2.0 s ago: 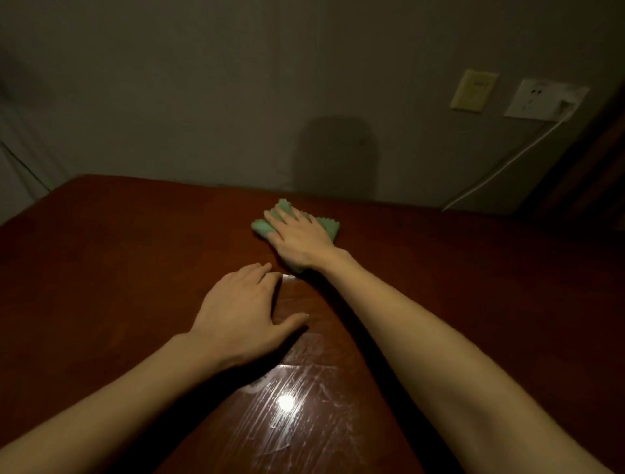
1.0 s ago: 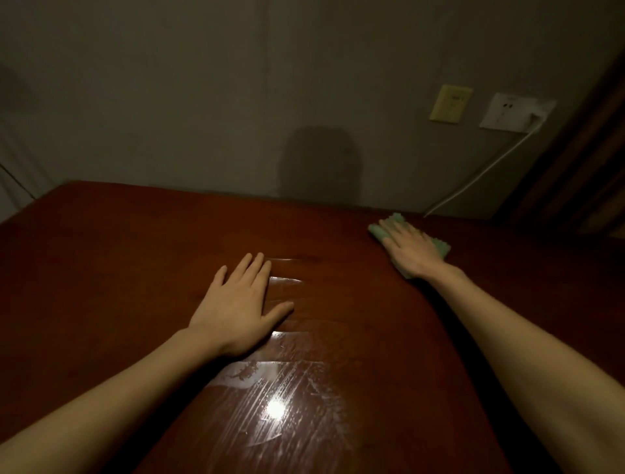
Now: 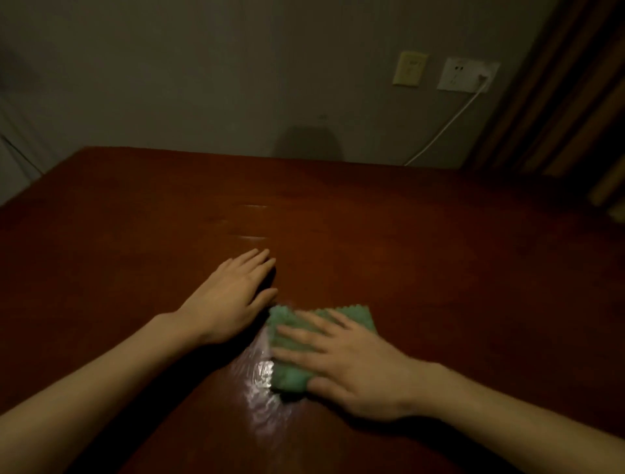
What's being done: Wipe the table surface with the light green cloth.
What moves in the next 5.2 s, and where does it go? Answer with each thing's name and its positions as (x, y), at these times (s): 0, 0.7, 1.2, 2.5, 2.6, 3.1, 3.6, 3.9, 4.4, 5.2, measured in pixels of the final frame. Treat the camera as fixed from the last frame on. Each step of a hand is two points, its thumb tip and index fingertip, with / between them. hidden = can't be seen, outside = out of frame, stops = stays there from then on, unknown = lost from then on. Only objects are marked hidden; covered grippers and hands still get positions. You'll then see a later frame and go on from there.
light green cloth: (318, 350) (529, 339) (448, 386) outside outside (600, 293) (502, 319) (496, 266) (504, 263) (475, 222)
left hand: (280, 284)/(277, 249) (326, 321)/(313, 273) (331, 325)/(317, 281) (537, 364)/(518, 313) (537, 364)/(519, 312) (498, 318)/(486, 285) (431, 254)/(425, 247) (424, 251)/(423, 245) (421, 250)/(421, 245) (425, 253)/(415, 232)
right hand: (302, 375)/(268, 342) (496, 321)/(480, 289) (414, 381)/(398, 331) outside outside (562, 274)/(566, 256) (478, 330)/(454, 289) (467, 263)/(457, 242) (475, 258)/(467, 239) (450, 222)/(445, 207)

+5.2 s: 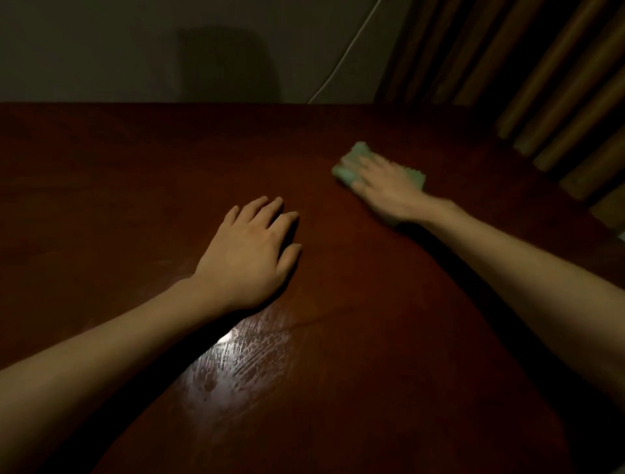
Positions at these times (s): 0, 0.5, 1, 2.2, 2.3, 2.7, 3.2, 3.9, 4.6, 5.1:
light green cloth: (378, 176) (370, 129) (320, 133) (400, 199) (395, 248) (597, 298) outside outside outside (608, 270)
left hand: (303, 240)/(296, 204) (303, 239)/(293, 209) (302, 242)/(290, 218) (309, 244)/(296, 213) (309, 242)/(295, 231) (447, 313)/(434, 266) (479, 323)/(462, 279) (476, 323)/(461, 276) (478, 321)/(463, 276) (420, 262)/(412, 229)
right hand: (347, 179)/(344, 158) (339, 118)/(347, 110) (298, 131)/(291, 104) (367, 201)/(367, 171) (364, 265)/(356, 214) (554, 274)/(559, 248) (623, 318)/(621, 283) outside (591, 267)/(606, 245) (563, 248)/(580, 226)

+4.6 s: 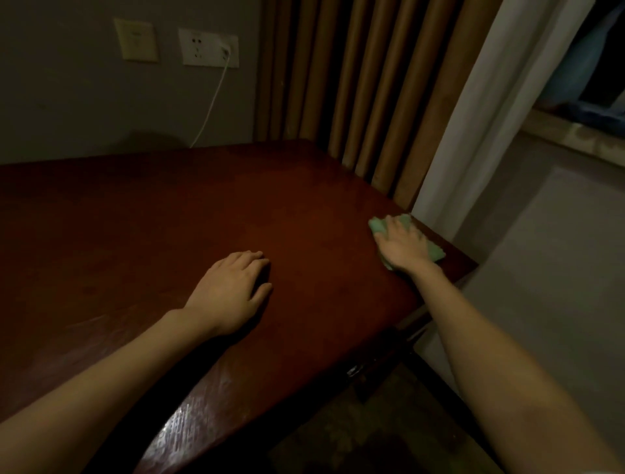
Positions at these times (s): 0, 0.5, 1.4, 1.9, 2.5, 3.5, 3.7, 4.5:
light green cloth: (404, 241) (391, 231) (340, 232) (340, 224) (302, 212) (348, 184) (341, 183) (263, 177)
left hand: (274, 277)/(271, 251) (239, 247)/(237, 227) (241, 227)/(238, 210) (241, 227)/(238, 210) (239, 225)/(237, 209) (234, 220)/(237, 201) (221, 209)/(220, 190) (205, 191)/(200, 177)
right hand: (375, 230)/(387, 215) (359, 222)/(373, 206) (318, 233)/(318, 209) (312, 218)/(320, 203) (274, 211)/(278, 194) (318, 177)/(331, 168) (314, 177)/(325, 167) (241, 178)/(241, 161)

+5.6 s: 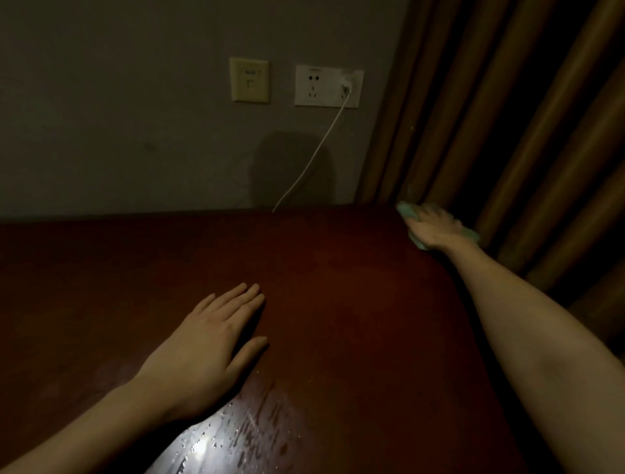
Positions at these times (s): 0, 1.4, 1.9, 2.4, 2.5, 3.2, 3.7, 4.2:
light green cloth: (435, 225) (328, 243) outside hidden outside (96, 429) hidden hidden
left hand: (265, 336)/(269, 276) (268, 325)/(266, 282) outside/(142, 422) unknown
right hand: (401, 214)/(411, 204) (296, 238)/(300, 219) outside unknown

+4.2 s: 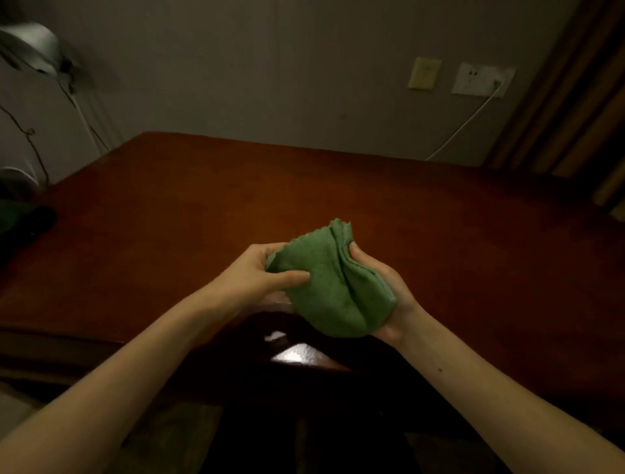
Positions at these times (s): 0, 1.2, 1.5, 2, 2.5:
light green cloth: (334, 281) (34, 259) (22, 250) (17, 270) (15, 259)
left hand: (307, 274)/(315, 254) (11, 279)/outside outside outside (6, 269)/(32, 241)
right hand: (347, 240)/(311, 247) (57, 243)/(18, 223) (47, 228)/(41, 223) (27, 239)/(48, 228) (39, 257)/(23, 237)

